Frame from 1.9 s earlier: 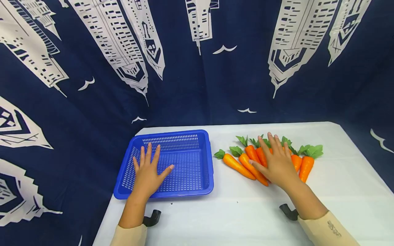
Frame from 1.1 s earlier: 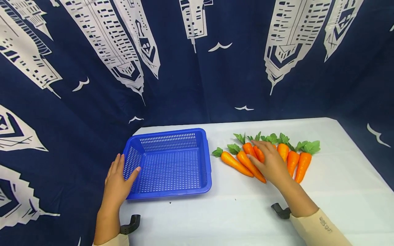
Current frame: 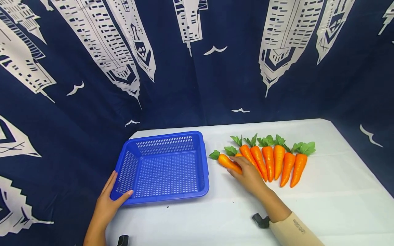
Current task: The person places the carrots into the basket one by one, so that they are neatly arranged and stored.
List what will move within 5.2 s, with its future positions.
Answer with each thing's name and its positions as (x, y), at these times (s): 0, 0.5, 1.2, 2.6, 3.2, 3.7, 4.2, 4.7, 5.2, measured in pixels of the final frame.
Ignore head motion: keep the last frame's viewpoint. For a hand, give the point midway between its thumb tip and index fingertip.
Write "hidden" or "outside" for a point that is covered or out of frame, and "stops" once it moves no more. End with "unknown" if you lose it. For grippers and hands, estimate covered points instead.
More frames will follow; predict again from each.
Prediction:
blue plastic basket: (164, 169) (164, 169) hidden (166, 173) (171, 173) (177, 174) (182, 175) (186, 175) hidden
yellow-orange toy carrot: (230, 164) (229, 164) (228, 166) (230, 159) (226, 152) (219, 145) (203, 140) (189, 147) (180, 159)
right hand: (233, 164) (232, 164) (234, 166) (235, 153) (232, 145) (223, 138) (205, 132) (191, 139) (182, 151)

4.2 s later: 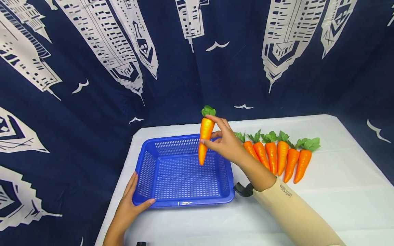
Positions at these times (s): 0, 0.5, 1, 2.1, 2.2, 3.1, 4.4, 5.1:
yellow-orange toy carrot: (205, 136) (191, 144) (183, 155) (181, 177) stops
right hand: (207, 129) (194, 136) (185, 147) (188, 168) (188, 168) (186, 148) (233, 124) (245, 140)

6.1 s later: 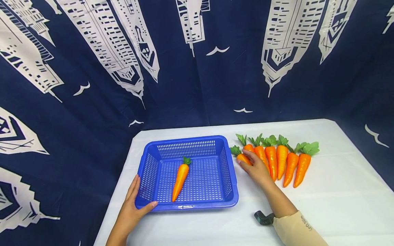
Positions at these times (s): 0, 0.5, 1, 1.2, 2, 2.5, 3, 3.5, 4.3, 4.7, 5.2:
orange toy carrot: (245, 163) (245, 163) (245, 164) (245, 165) (245, 158) (237, 150) (224, 146) (208, 147) (192, 154) (190, 160) (192, 167)
right hand: (245, 155) (243, 158) (245, 159) (246, 159) (247, 146) (238, 138) (224, 134) (207, 134) (195, 143) (192, 150) (194, 158)

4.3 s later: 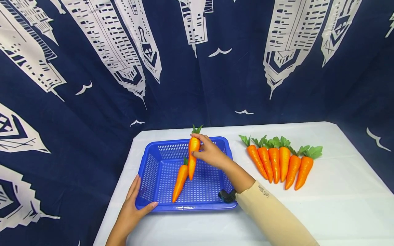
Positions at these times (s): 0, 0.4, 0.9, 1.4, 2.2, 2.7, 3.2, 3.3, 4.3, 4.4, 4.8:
orange toy carrot: (193, 154) (191, 161) (193, 168) (194, 176) (194, 179) stops
right hand: (196, 144) (193, 151) (195, 159) (195, 167) (195, 169) (194, 159) (197, 146) (199, 143) (229, 128) (232, 128) (244, 131)

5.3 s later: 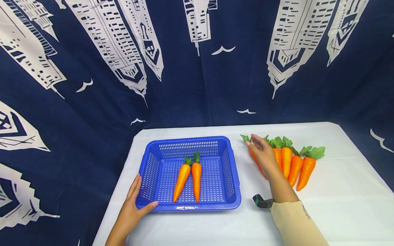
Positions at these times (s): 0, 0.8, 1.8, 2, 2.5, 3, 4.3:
deep orange toy carrot: (254, 156) (255, 151) (253, 152) (246, 159) (247, 160) (248, 160) (241, 143)
right hand: (253, 137) (255, 143) (256, 144) (252, 146) (248, 150) (250, 150) (247, 128)

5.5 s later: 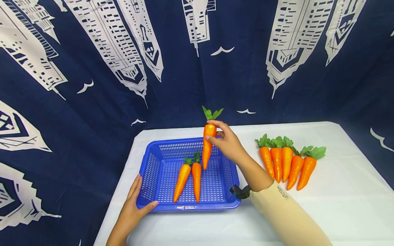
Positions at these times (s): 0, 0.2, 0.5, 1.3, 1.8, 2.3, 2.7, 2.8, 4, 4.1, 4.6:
deep orange toy carrot: (208, 142) (202, 147) (196, 153) (192, 165) (192, 171) (192, 178) stops
right hand: (211, 130) (205, 136) (199, 143) (194, 157) (193, 162) (194, 168) (195, 169) (194, 168) (209, 134) (214, 132) (243, 126)

